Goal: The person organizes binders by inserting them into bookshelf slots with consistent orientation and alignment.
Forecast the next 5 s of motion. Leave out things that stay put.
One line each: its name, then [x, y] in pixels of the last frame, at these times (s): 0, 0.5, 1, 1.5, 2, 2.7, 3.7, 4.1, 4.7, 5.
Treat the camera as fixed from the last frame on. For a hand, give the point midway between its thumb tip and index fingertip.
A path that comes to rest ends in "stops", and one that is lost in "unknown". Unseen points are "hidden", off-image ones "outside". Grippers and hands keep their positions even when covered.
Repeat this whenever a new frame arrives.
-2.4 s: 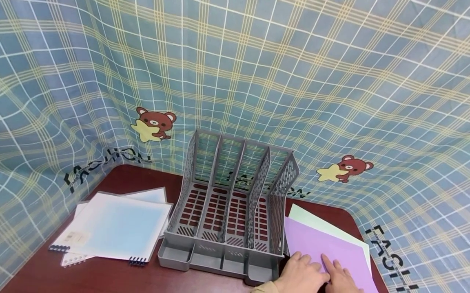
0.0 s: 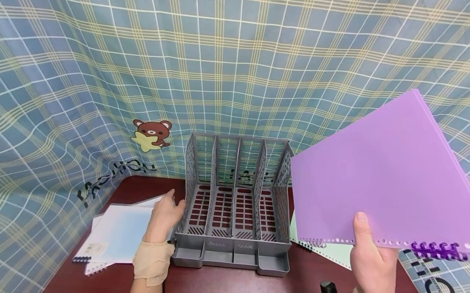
purple ring binder notebook: [371, 177] [341, 173] [324, 175] [315, 175] [299, 180] [288, 188] stops
left hand: [178, 195] [186, 204] [185, 205] [185, 204] [185, 204] [185, 204] [185, 204] [186, 202] [198, 187] [241, 199]
right hand: [365, 208] [330, 196] [317, 195] [308, 196] [296, 199] [285, 206] [286, 210] [294, 205] [357, 209] [365, 215]

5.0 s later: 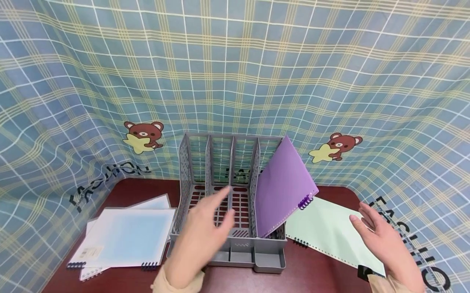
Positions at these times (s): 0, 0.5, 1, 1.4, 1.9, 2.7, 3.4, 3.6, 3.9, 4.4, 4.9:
pale green ring binder notebook: [330, 232] [330, 232] [330, 232] [330, 232] [330, 232] [350, 229] [357, 235] [355, 236] [355, 238] [364, 242] [371, 242]
left hand: [234, 198] [332, 270] [343, 260] [347, 264] [338, 251] [319, 243] [317, 243] [316, 243] [313, 245] [311, 248] [315, 246]
right hand: [358, 209] [360, 217] [356, 225] [348, 234] [342, 242] [345, 247] [358, 254] [355, 254] [355, 254] [355, 254] [343, 249]

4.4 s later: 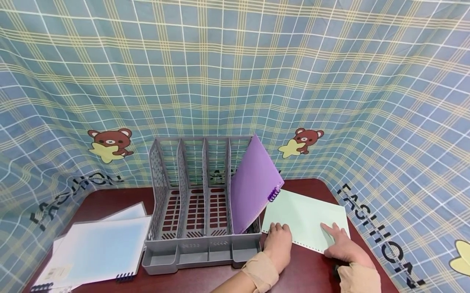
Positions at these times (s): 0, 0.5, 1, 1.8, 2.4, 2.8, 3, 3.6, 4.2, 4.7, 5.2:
pale green ring binder notebook: [305, 219] [307, 217] [311, 214] [321, 196] [338, 180] [364, 165] [367, 164] [377, 154] [355, 145] [352, 143] [325, 146]
left hand: [285, 238] [288, 235] [296, 228] [311, 208] [287, 197] [255, 189] [233, 179] [191, 174] [164, 177] [158, 181] [156, 191]
right hand: [325, 239] [313, 235] [318, 227] [335, 211] [354, 212] [362, 200] [365, 196] [377, 189] [354, 189] [347, 190] [298, 189]

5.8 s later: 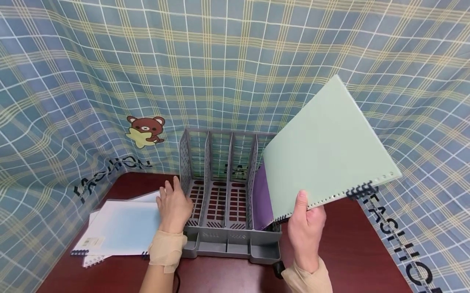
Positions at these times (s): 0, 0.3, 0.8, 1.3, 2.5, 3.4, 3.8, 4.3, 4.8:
pale green ring binder notebook: [323, 153] [300, 158] [281, 165] [272, 171] [274, 176] [279, 180] stops
left hand: [181, 187] [181, 191] [181, 195] [182, 195] [181, 195] [159, 199] [125, 210] [99, 229] [99, 237]
right hand: [302, 189] [287, 189] [273, 199] [264, 200] [259, 214] [261, 217] [199, 234] [151, 245] [133, 249]

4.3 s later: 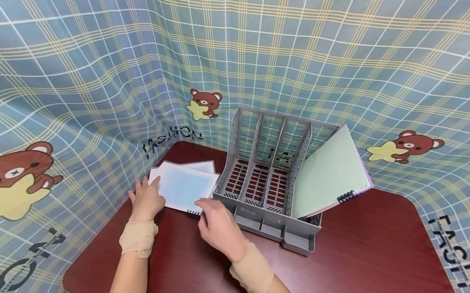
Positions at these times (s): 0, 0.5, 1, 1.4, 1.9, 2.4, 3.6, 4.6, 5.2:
translucent blue-white notebook with dark rings: [181, 188] [181, 188] [180, 183] [179, 182] [180, 181] [179, 179] [165, 167] [172, 149] [197, 160]
left hand: [158, 186] [157, 193] [157, 196] [160, 198] [160, 195] [158, 192] [157, 168] [188, 169] [174, 163]
right hand: [199, 208] [183, 209] [184, 210] [185, 208] [185, 209] [184, 205] [187, 189] [193, 177] [206, 174]

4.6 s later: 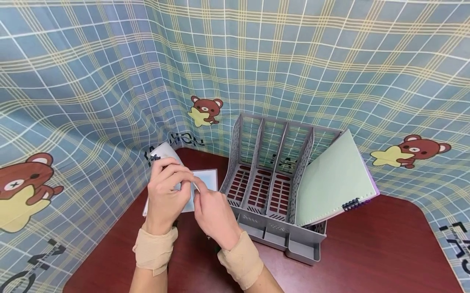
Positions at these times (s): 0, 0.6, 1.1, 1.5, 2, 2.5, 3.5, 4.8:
translucent blue-white notebook with dark rings: [170, 160] [199, 170] [232, 155] [280, 146] [335, 147] [333, 149] [302, 161] [302, 164]
left hand: [188, 177] [174, 173] [172, 159] [189, 153] [216, 160] [221, 172] [227, 181] [227, 180]
right hand: [194, 185] [207, 181] [237, 174] [279, 173] [321, 174] [325, 172] [301, 177] [300, 181]

